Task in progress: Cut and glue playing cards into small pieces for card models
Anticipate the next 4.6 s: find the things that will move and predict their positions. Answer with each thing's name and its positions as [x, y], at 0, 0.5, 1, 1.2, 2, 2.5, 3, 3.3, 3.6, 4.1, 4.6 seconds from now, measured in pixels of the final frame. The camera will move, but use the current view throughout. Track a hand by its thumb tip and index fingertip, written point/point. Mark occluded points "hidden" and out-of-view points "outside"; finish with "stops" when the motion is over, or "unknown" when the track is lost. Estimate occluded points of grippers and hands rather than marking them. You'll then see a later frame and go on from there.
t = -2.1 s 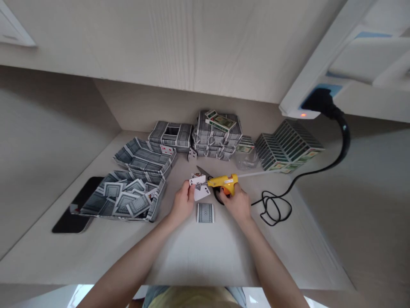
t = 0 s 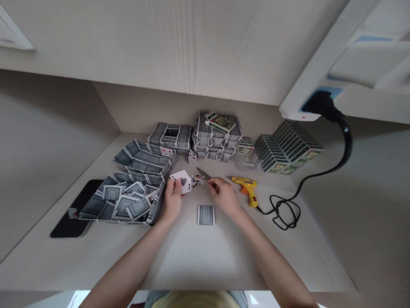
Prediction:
folded ace of spades card: [182, 182] [183, 182] [187, 186] [190, 186] [195, 191] [198, 194] [201, 195] [203, 196] [203, 202] [204, 207] [206, 210]
small cut face-card strip: [197, 181] [198, 182] [207, 185] [207, 188] [208, 190] [208, 190] [210, 190] [211, 189] [209, 192] [209, 196] [210, 198]
left hand: [181, 179]/[181, 182] [182, 180]/[182, 181] [185, 183]/[186, 185] [187, 184]/[187, 187] [191, 187]/[190, 193] [192, 189]/[193, 192] [195, 190]/[199, 190] [199, 189]/[202, 186] [204, 194]/[205, 193] [207, 198]/[203, 205] [208, 200]/[199, 210]
right hand: [214, 185]/[209, 181] [200, 185]/[199, 182] [210, 188]/[209, 190] [209, 190]/[209, 194] [208, 191]/[210, 194] [209, 190]/[213, 195] [211, 187]/[215, 195] [213, 186]/[214, 194] [211, 190]/[210, 195] [210, 193]/[206, 199] [209, 194]/[206, 198]

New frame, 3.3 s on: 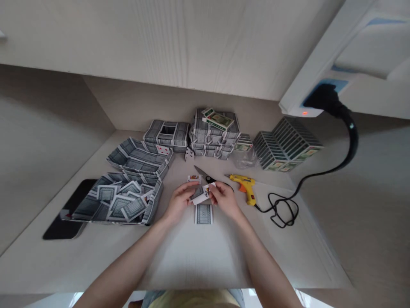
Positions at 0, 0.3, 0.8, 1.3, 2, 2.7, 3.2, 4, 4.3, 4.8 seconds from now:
folded ace of spades card: [201, 196] [200, 202] [201, 207] [203, 210] [205, 210] [206, 211] [212, 196] [167, 184] [171, 198] [174, 196]
small cut face-card strip: [208, 189] [206, 192] [206, 196] [207, 198] [209, 199] [210, 199] [219, 185] hidden hidden [178, 182]
left hand: [196, 188]/[199, 185] [201, 193]/[202, 193] [204, 198]/[201, 205] [206, 200]/[196, 210] [207, 202]/[200, 212] [209, 204]/[201, 215] [208, 208]/[206, 215] [208, 206]/[206, 214] [206, 208]/[207, 210] [206, 209]/[207, 214]
right hand: [210, 186]/[211, 194] [209, 189]/[207, 195] [207, 193]/[204, 199] [206, 193]/[203, 198] [209, 190]/[205, 193] [209, 190]/[207, 194] [220, 176]/[217, 179] [174, 168]/[173, 171] [168, 195]/[172, 180] [179, 186]/[182, 188]

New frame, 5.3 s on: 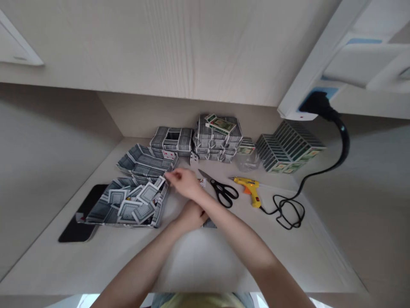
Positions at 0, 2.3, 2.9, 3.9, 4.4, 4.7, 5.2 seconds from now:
yellow hot glue gun: [250, 187] [241, 182] [226, 186] [227, 184] [238, 181] [247, 182] [249, 185]
folded nine of spades card: [194, 159] [195, 188] [202, 194] [201, 194] [199, 192] [199, 193] [209, 218]
left hand: [211, 211]/[212, 213] [194, 187]/[191, 190] [197, 191]/[195, 195] [196, 191]/[195, 195] [194, 189]/[192, 193] [193, 190]/[194, 194] [206, 209]/[209, 212]
right hand: [166, 174]/[169, 179] [236, 190]/[246, 176] [226, 196]/[227, 178] [233, 197]/[229, 176] [238, 191]/[244, 176] [242, 188]/[255, 179] [230, 184]/[227, 182]

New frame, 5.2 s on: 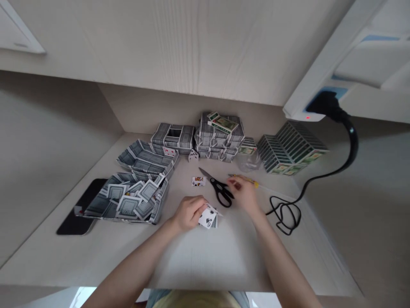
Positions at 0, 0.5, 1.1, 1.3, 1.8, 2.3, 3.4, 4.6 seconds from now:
folded nine of spades card: [208, 216] [203, 209] [190, 184] [194, 187] [199, 191] [201, 194] [202, 204] [207, 207]
small cut face-card strip: [199, 181] [198, 182] [208, 187] [208, 190] [208, 191] [209, 192] [210, 195] [212, 196]
left hand: [205, 207]/[208, 211] [198, 199]/[198, 206] [186, 181]/[187, 186] [188, 183]/[189, 188] [192, 187]/[194, 189] [194, 188]/[195, 192] [207, 197]/[205, 198] [211, 200]/[204, 206]
right hand: [230, 183]/[227, 181] [202, 185]/[201, 184] [213, 191]/[212, 191] [211, 192]/[213, 195] [211, 192]/[215, 197] [211, 190]/[215, 194] [212, 193]/[208, 198] [213, 192]/[211, 197]

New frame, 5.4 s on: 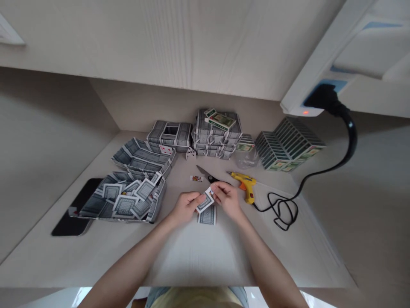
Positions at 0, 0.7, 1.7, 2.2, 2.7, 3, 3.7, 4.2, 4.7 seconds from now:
yellow hot glue gun: [247, 181] [247, 181] [247, 181] [243, 179] [231, 180] [223, 181] [221, 181] [223, 180] hidden
folded nine of spades card: [206, 201] [139, 197] stops
folded ten of spades card: [191, 154] [191, 154] [200, 187] [197, 187] stops
small cut face-card strip: [211, 192] [151, 189] stops
left hand: [206, 196]/[198, 209] [207, 206]/[206, 210] [191, 191]/[197, 184] [192, 186]/[193, 189] [191, 184]/[189, 196] stops
right hand: [212, 186]/[210, 191] [173, 162]/[173, 163] [212, 180]/[212, 190] [237, 184]/[253, 181] unknown

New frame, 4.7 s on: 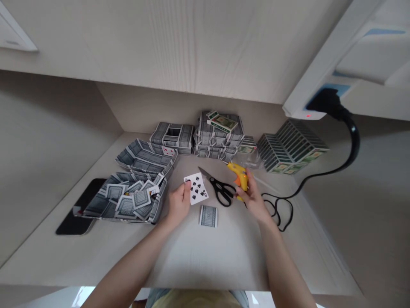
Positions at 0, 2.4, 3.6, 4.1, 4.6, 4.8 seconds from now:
folded ten of spades card: [197, 188] [202, 194] [200, 200] [193, 182] [201, 189] [202, 190]
small cut face-card strip: [195, 180] [195, 180] [202, 176] [215, 184] [215, 189] [215, 190]
left hand: [189, 185]/[190, 196] [195, 189]/[192, 201] [192, 197]/[189, 208] [188, 184]/[188, 193] [195, 190]/[195, 197] [196, 191]/[195, 197]

